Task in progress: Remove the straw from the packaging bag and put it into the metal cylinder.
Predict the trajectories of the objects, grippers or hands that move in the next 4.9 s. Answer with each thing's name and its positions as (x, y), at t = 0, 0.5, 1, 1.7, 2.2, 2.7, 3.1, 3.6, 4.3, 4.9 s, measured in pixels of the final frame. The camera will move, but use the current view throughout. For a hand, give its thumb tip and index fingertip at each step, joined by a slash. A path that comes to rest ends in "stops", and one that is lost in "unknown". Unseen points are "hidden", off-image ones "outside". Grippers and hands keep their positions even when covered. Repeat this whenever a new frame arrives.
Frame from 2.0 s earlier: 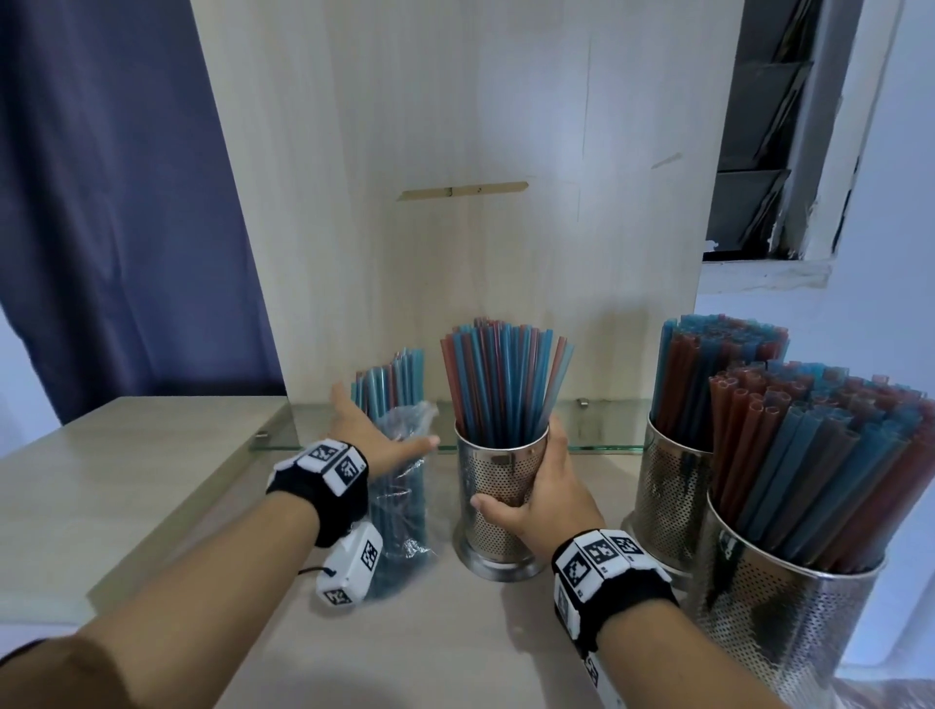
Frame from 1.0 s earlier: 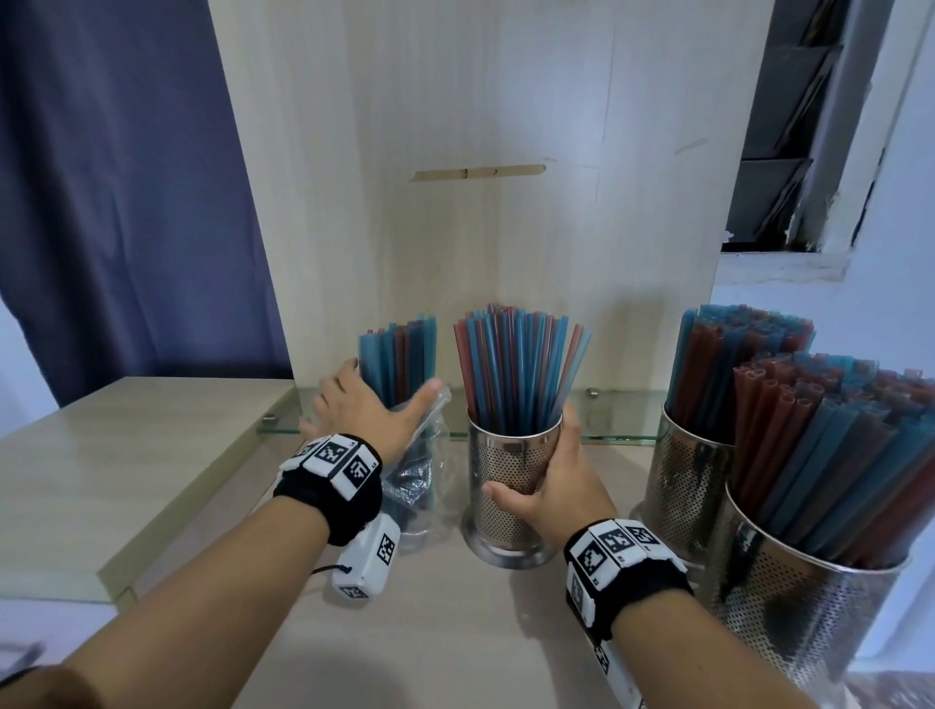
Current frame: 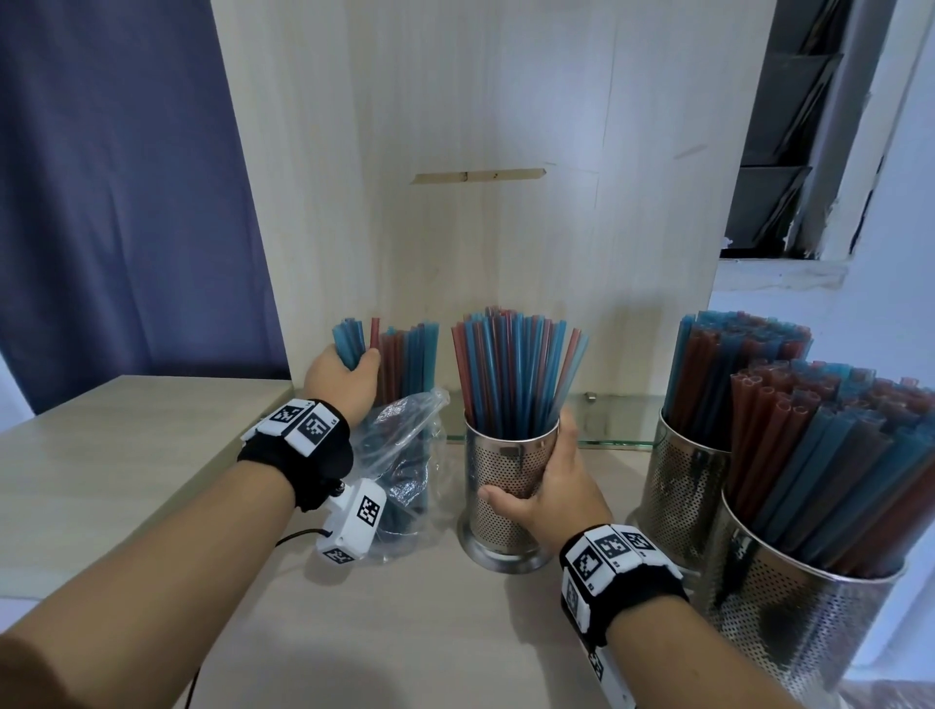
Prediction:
bunch of mostly blue straws: (361, 387) (332, 344) (245, 224) (397, 480) (361, 293) (465, 327) (487, 360) hidden hidden hidden
left hand: (370, 346)/(368, 360) (344, 284)/(339, 289) (191, 106)/(197, 129) (431, 431)/(425, 443) (397, 239)/(383, 268) (499, 303)/(465, 307) (519, 352)/(458, 304) (490, 320)/(459, 314) (526, 364)/(461, 311) (458, 296)/(413, 271)

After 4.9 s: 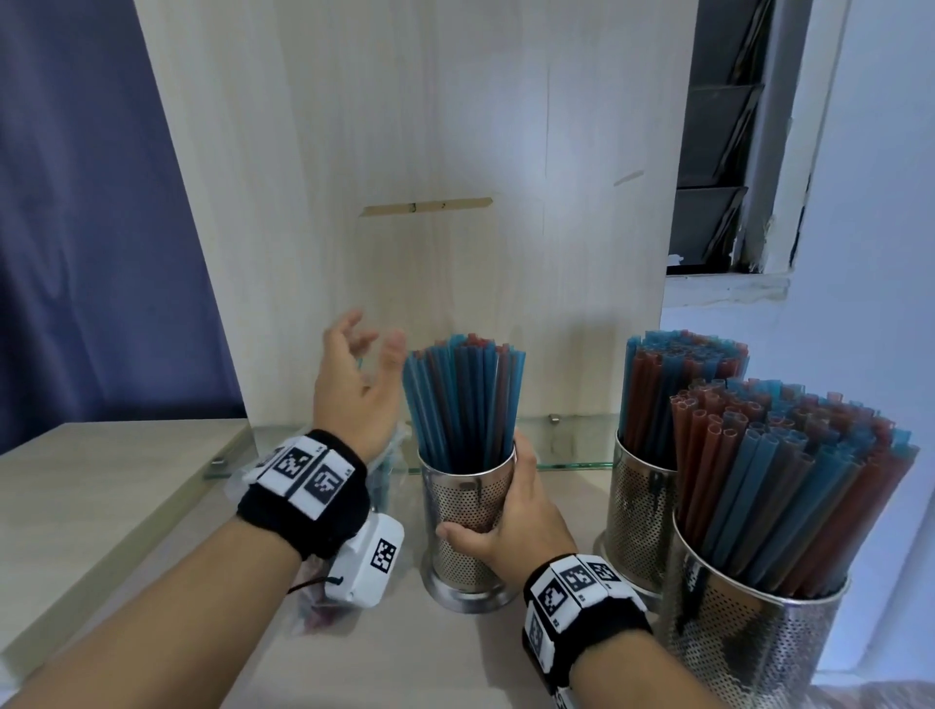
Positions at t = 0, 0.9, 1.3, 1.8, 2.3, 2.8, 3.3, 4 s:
clear plastic straw bag: (324, 599) (347, 537) (350, 550) (341, 550) (335, 564) (342, 577) (333, 577) (337, 570)
bunch of mostly blue straws: hidden hidden hidden hidden hidden (372, 458) (363, 446) (377, 383)
left hand: (398, 332)/(357, 306) (363, 501)/(315, 425) (362, 517)/(319, 449) (356, 506)/(300, 431) (364, 511)/(309, 434) (374, 526)/(309, 427) stops
right hand: (439, 532)/(511, 423) (440, 532)/(510, 423) (439, 534)/(509, 425) (432, 527)/(513, 412) (330, 472)/(378, 377) (330, 441)/(349, 415) (344, 409)/(346, 418) (361, 322)/(357, 334)

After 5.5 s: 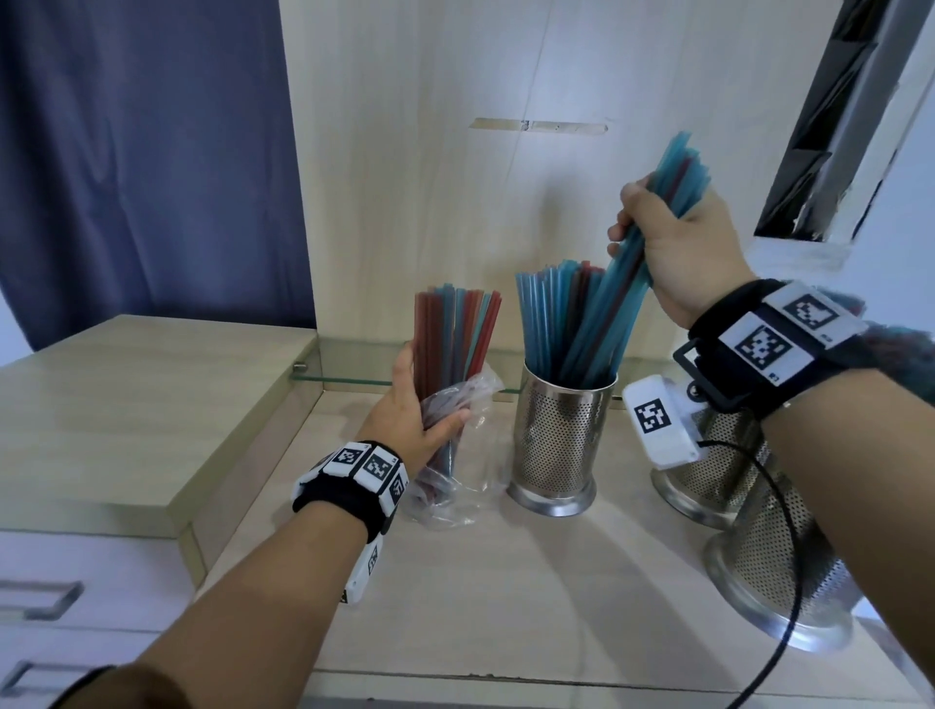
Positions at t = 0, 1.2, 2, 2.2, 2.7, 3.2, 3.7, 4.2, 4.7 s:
clear plastic straw bag: (456, 453) (455, 449) (453, 449) (453, 450) (453, 449) (451, 436) (450, 474) stops
bunch of mostly blue straws: (636, 263) (609, 326) hidden hidden hidden hidden hidden hidden hidden
bunch of red and blue straws: (446, 373) (446, 374) (446, 374) (446, 373) (446, 373) (424, 349) (463, 388) (448, 389) (449, 391)
left hand: (464, 410)/(410, 341) (466, 410)/(410, 342) (466, 409)/(413, 344) (465, 409)/(410, 343) (466, 408)/(412, 344) (445, 397)/(405, 351) (456, 437)/(423, 356) (467, 453)/(412, 345) (467, 451)/(410, 347)
right hand: (623, 188)/(629, 193) (555, 323)/(647, 270) (631, 309)/(670, 277) (560, 374)/(573, 336) (562, 372)/(558, 356) (520, 381)/(524, 354) (451, 364)/(479, 315) (438, 336)/(445, 325) (447, 333)/(449, 337)

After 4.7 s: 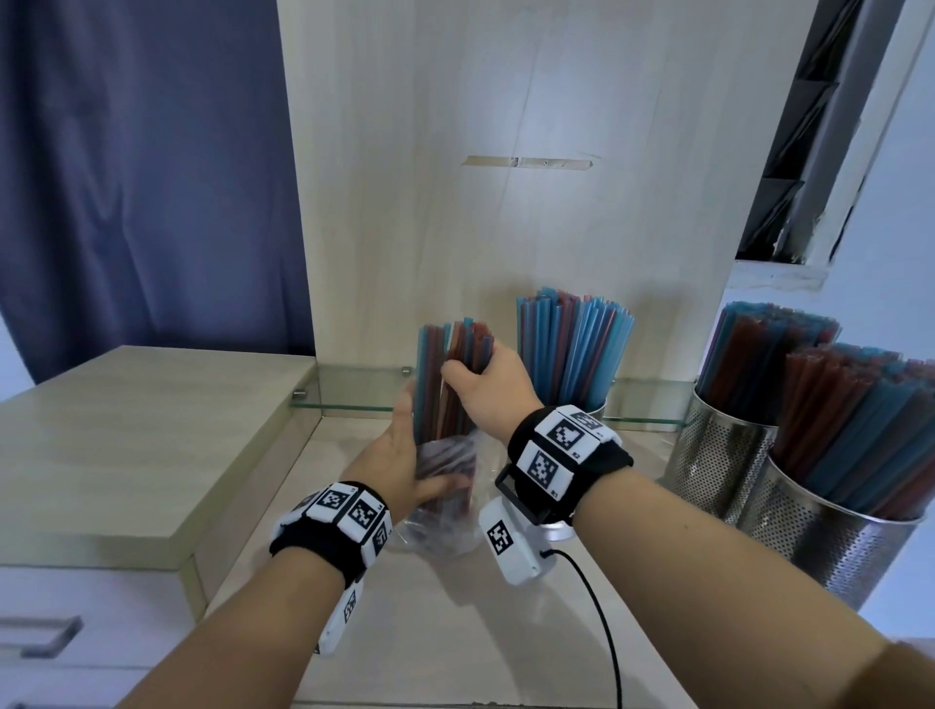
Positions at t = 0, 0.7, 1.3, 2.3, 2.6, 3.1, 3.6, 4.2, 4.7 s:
clear plastic straw bag: (443, 500) (441, 500) (441, 496) (445, 485) (449, 486) (442, 478) (438, 477) (422, 503) (420, 513)
bunch of red and blue straws: (447, 417) (445, 414) (466, 397) (615, 311) (634, 332) (524, 427) (513, 418) (461, 415) (455, 416)
left hand: (465, 475)/(407, 374) (463, 471)/(409, 379) (462, 470)/(409, 376) (448, 448)/(409, 385) (458, 450)/(411, 379) (455, 440)/(404, 371) (449, 441)/(402, 373) (443, 447)/(405, 378) (436, 457)/(412, 384)
right hand: (444, 360)/(445, 364) (436, 367)/(436, 359) (454, 339)/(458, 339) (617, 221)/(623, 219) (636, 234)/(643, 233) (499, 344)/(510, 349) (487, 367)/(494, 369) (412, 373)/(431, 347) (423, 370)/(435, 354)

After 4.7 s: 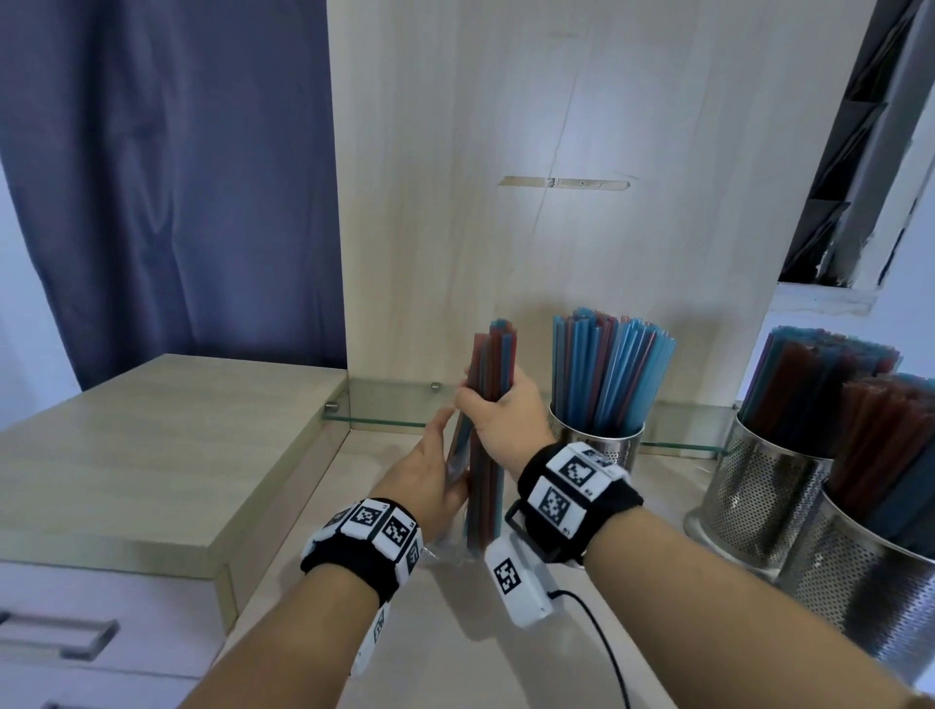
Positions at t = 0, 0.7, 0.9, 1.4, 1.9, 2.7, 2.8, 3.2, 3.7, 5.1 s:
clear plastic straw bag: (450, 534) (478, 484) (478, 498) (474, 493) (478, 495) (442, 458) stops
bunch of red and blue straws: (488, 436) (635, 317) (635, 343) (603, 456) (615, 478) (829, 322) (839, 322) (828, 328) (822, 316) (673, 333)
left hand: (466, 476)/(444, 401) (472, 462)/(440, 395) (467, 469)/(440, 400) (467, 463)/(446, 425) (483, 471)/(451, 422) (652, 400)/(556, 314) (651, 403)/(564, 315) (607, 339)/(572, 324) (618, 359)/(561, 299) (641, 434)/(569, 321)
right hand: (457, 388)/(469, 372) (618, 266)/(633, 258) (607, 293)/(618, 282) (569, 417)/(575, 402) (585, 435)/(588, 426) (788, 271)/(804, 260) (793, 273)/(812, 262) (781, 278)/(802, 269) (781, 267)/(791, 258) (638, 310)/(646, 305)

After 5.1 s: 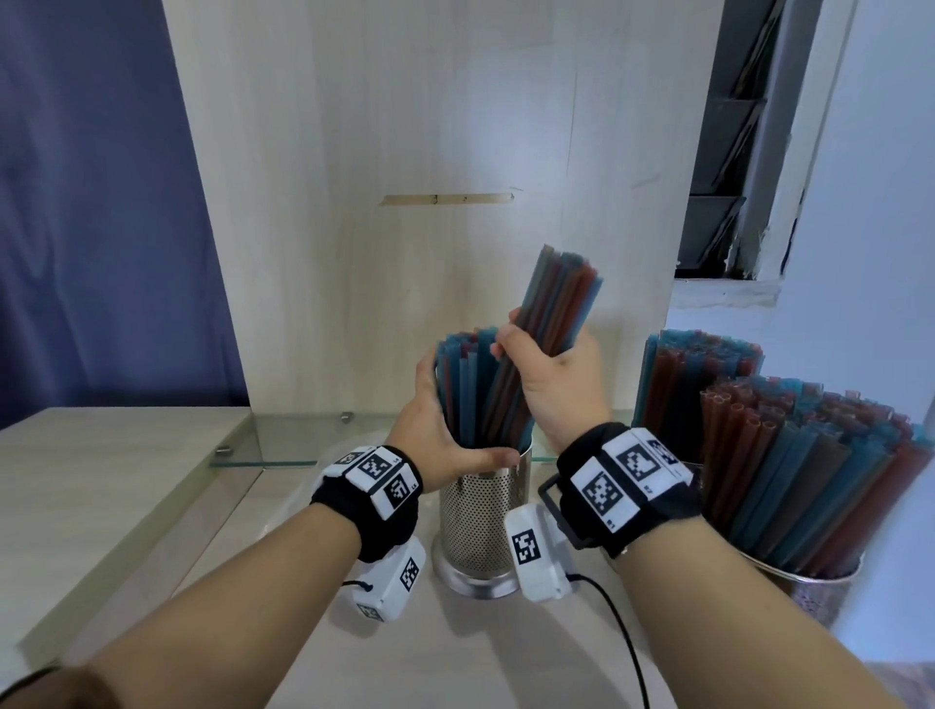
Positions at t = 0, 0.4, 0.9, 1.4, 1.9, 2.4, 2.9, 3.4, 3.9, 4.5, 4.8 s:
perforated metal cylinder: (479, 523) (479, 523) (479, 523) (479, 523) (479, 523) (479, 523) (480, 517) (429, 525) stops
bunch of red and blue straws: (538, 351) (511, 371) (491, 362) (496, 397) hidden hidden hidden hidden hidden hidden hidden
left hand: (520, 458)/(451, 342) (522, 460)/(456, 353) (515, 436)/(453, 353) (499, 428)/(449, 360) (507, 452)/(446, 355) (500, 475)/(418, 342) (499, 482)/(417, 369) (457, 486)/(411, 426) (456, 488)/(411, 439) (454, 487)/(403, 428) (450, 488)/(402, 428)
right hand: (502, 330)/(508, 325) (477, 362)/(481, 356) (467, 354)/(515, 252) (484, 359)/(466, 308) (494, 378)/(494, 298) (511, 396)/(534, 356) (507, 497)/(525, 426) (518, 521)/(520, 490) (492, 504)/(541, 465) (490, 492)/(557, 481) (505, 495)/(522, 499)

